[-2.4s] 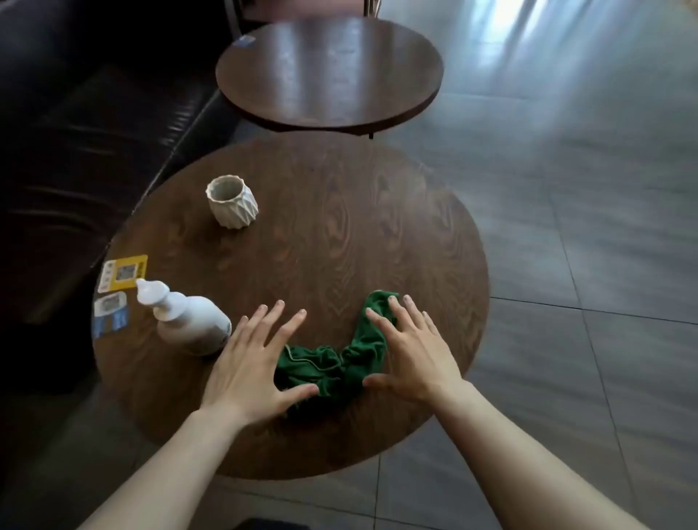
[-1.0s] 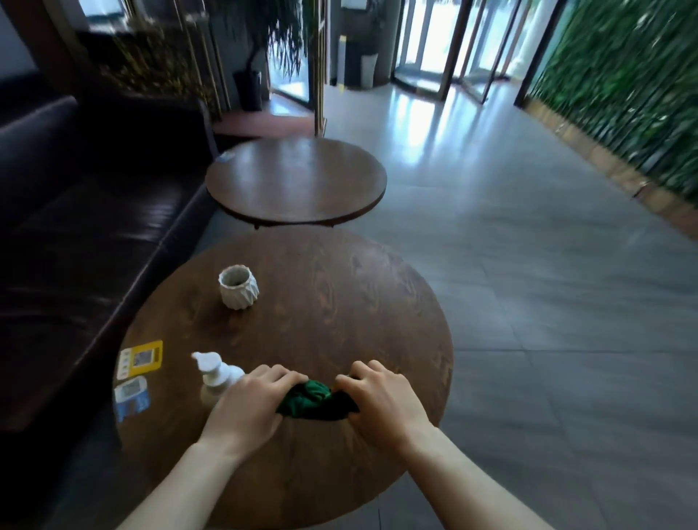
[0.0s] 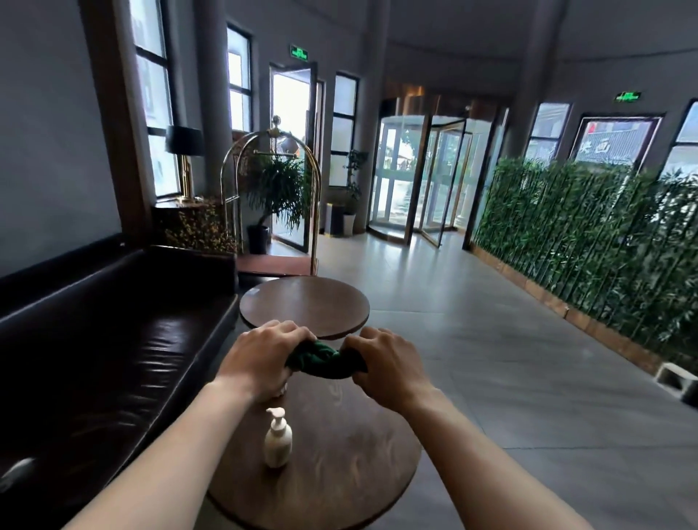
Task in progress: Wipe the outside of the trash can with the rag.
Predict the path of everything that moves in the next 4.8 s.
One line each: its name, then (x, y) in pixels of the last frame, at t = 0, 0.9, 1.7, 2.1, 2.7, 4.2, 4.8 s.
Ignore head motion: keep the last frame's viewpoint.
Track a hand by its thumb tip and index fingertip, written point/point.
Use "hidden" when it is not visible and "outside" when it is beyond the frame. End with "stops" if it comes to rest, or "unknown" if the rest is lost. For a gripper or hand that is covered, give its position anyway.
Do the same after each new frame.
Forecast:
green rag: (325, 360) (397, 423) (327, 498) outside outside outside outside
left hand: (299, 360)/(318, 335) (359, 428)/(380, 394) (293, 507)/(316, 468) outside/(299, 522) outside outside outside
right hand: (351, 363)/(340, 348) (420, 415)/(409, 399) (359, 491)/(348, 470) outside/(334, 527) outside outside outside

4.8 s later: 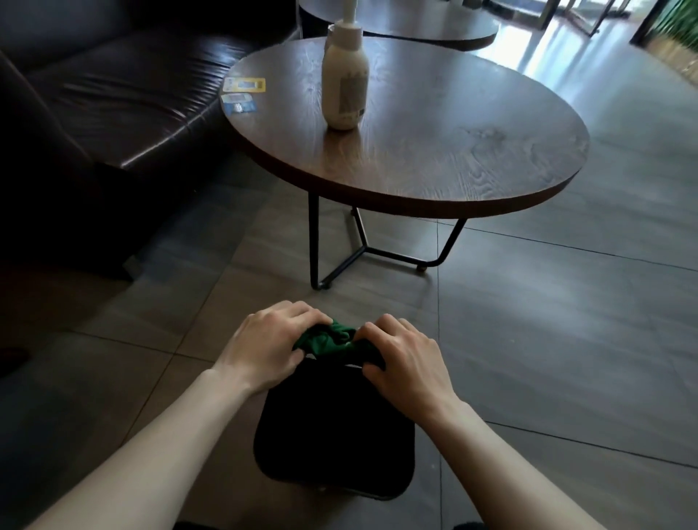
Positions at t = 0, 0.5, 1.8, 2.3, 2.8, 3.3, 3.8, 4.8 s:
green rag: (335, 343) (332, 356) (382, 372) (352, 364) (340, 398) (355, 376) (360, 354) (356, 372)
black trash can: (334, 426) (334, 426) (343, 403) (336, 393) (339, 387) (338, 393) stops
left hand: (300, 351)/(330, 320) (319, 364)/(337, 337) (330, 374)/(332, 339) (319, 348)/(336, 328) stops
right hand: (366, 362)/(357, 336) (347, 365)/(339, 328) (410, 383)/(408, 365) (342, 385)/(337, 355) (327, 425)/(322, 416) (333, 406)/(330, 376) (363, 359)/(364, 348) (341, 399)/(334, 381)

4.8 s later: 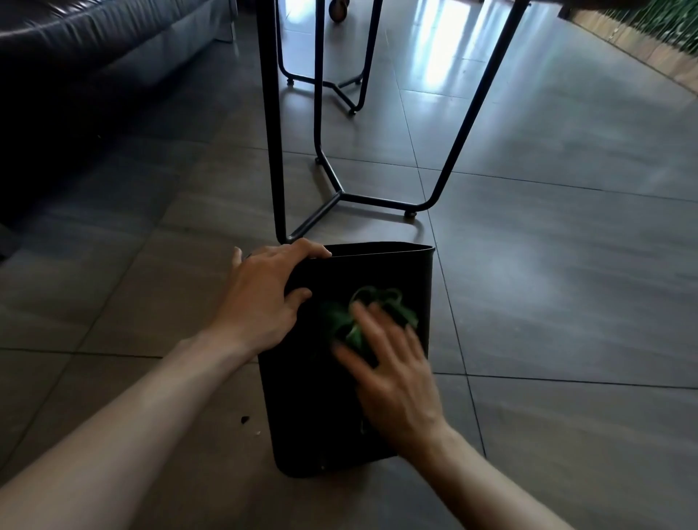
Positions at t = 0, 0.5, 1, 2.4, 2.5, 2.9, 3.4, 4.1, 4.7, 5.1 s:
green rag: (369, 320) (391, 281) (389, 328) (377, 319) (352, 336) (324, 424) (313, 443) (383, 372) (393, 350) (386, 377)
black trash can: (340, 358) (344, 357) (354, 354) (354, 360) (355, 359) stops
left hand: (308, 288)/(327, 249) (310, 292)/(332, 252) (316, 298)/(341, 257) (306, 328)/(346, 263) (302, 326)/(345, 262) (312, 325)/(342, 253) stops
right hand: (349, 366)/(334, 338) (385, 309)/(377, 291) (382, 353)/(368, 350) (348, 363)/(338, 348) (329, 386)/(320, 374) (326, 465)/(316, 464) (319, 490)/(308, 480) (378, 414)/(360, 413) (382, 384)/(365, 384) (369, 414)/(352, 409)

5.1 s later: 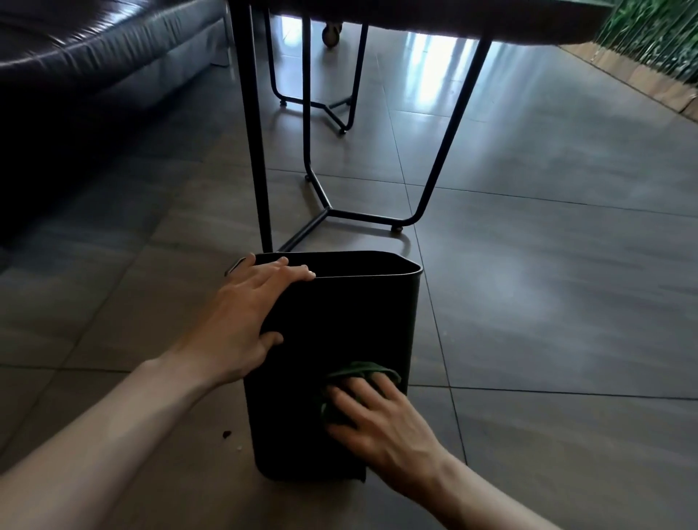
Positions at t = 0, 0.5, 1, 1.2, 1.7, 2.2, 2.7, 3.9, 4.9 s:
green rag: (360, 388) (471, 256) (424, 320) (421, 320) (379, 265) (316, 387) (310, 382) (320, 322) (328, 262)
black trash can: (327, 365) (311, 378) (297, 394) (317, 394) (299, 378) (301, 370) stops
left hand: (282, 339)/(312, 270) (244, 345)/(274, 285) (227, 322)/(251, 273) (302, 310)/(324, 244) (294, 314)/(309, 238) (279, 307)/(299, 235) (265, 303)/(284, 232) (268, 303)/(290, 238) (274, 303)/(292, 238)
right hand: (342, 425)/(326, 420) (485, 274)/(462, 227) (399, 319)/(390, 303) (387, 303)/(382, 284) (372, 264)/(396, 204) (308, 432)/(297, 423) (299, 441)/(275, 428) (300, 372)/(297, 361) (319, 285)/(321, 271)

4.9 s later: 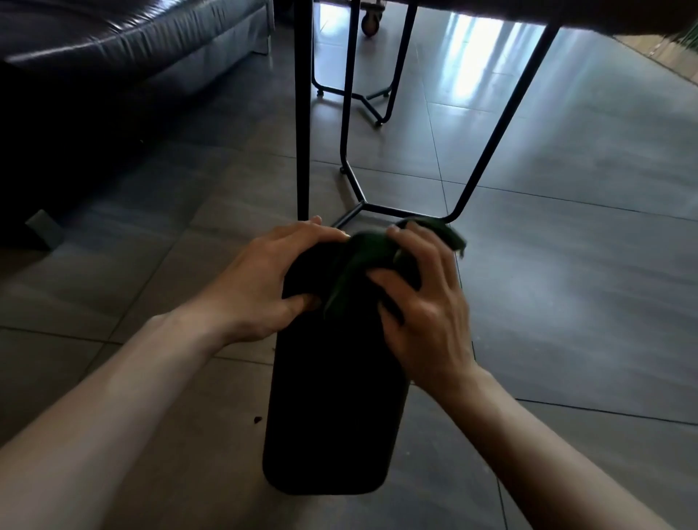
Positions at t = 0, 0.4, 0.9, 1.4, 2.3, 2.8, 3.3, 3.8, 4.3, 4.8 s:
green rag: (380, 260) (376, 387) (373, 423) (376, 407) (362, 298) (372, 279) (371, 289) (345, 441) (483, 265) (434, 326)
black trash can: (344, 369) (342, 370) (340, 370) (337, 369) (335, 363) (338, 369) (335, 373) (331, 364) (319, 370) (301, 371)
left hand: (323, 299)/(346, 234) (315, 303)/(342, 237) (314, 303)/(341, 237) (306, 303)/(334, 239) (305, 297)/(329, 233) (309, 295)/(342, 238) (303, 301)/(338, 243) (293, 306)/(320, 243) (277, 311)/(301, 251) (250, 294)/(267, 248)
right hand: (369, 283)/(371, 269) (346, 427)/(335, 425) (352, 453)/(346, 455) (352, 441)/(346, 441) (342, 336)/(344, 324) (361, 307)/(363, 293) (356, 320)/(358, 312) (336, 461)/(326, 460) (464, 246)/(474, 225) (400, 292)/(394, 287)

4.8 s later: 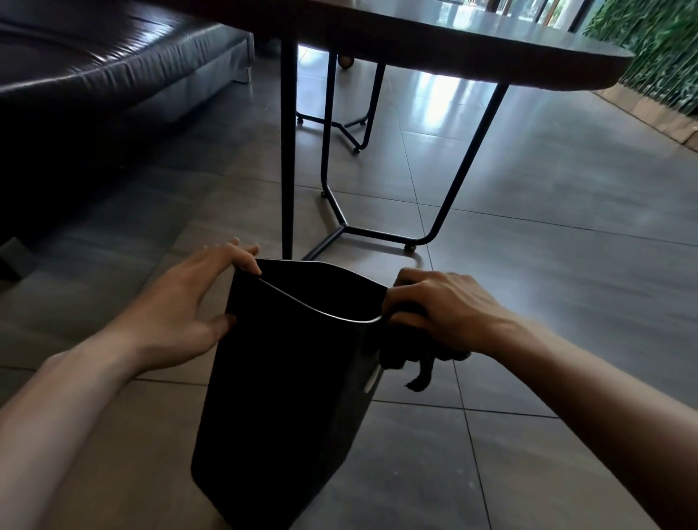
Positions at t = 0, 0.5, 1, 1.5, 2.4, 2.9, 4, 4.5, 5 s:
green rag: (417, 344) (411, 352) (398, 359) (373, 402) (381, 348) (387, 381) (380, 411) (369, 442) (369, 441)
black trash can: (292, 393) (350, 406) (343, 426) (350, 422) (347, 415) (350, 410) (358, 414) stops
left hand: (242, 320)/(259, 276) (330, 343)/(355, 288) (307, 364)/(333, 308) (305, 366)/(330, 312) (303, 361)/(320, 308) (305, 361)/(320, 307) (310, 369)/(331, 316) stops
right hand: (385, 313)/(379, 309) (362, 316)/(369, 308) (364, 314)/(364, 296) (332, 491)/(327, 423) (385, 370)/(376, 340) (362, 423)/(345, 408) (347, 450)/(328, 436) (347, 477)/(328, 468) (347, 477)/(330, 469)

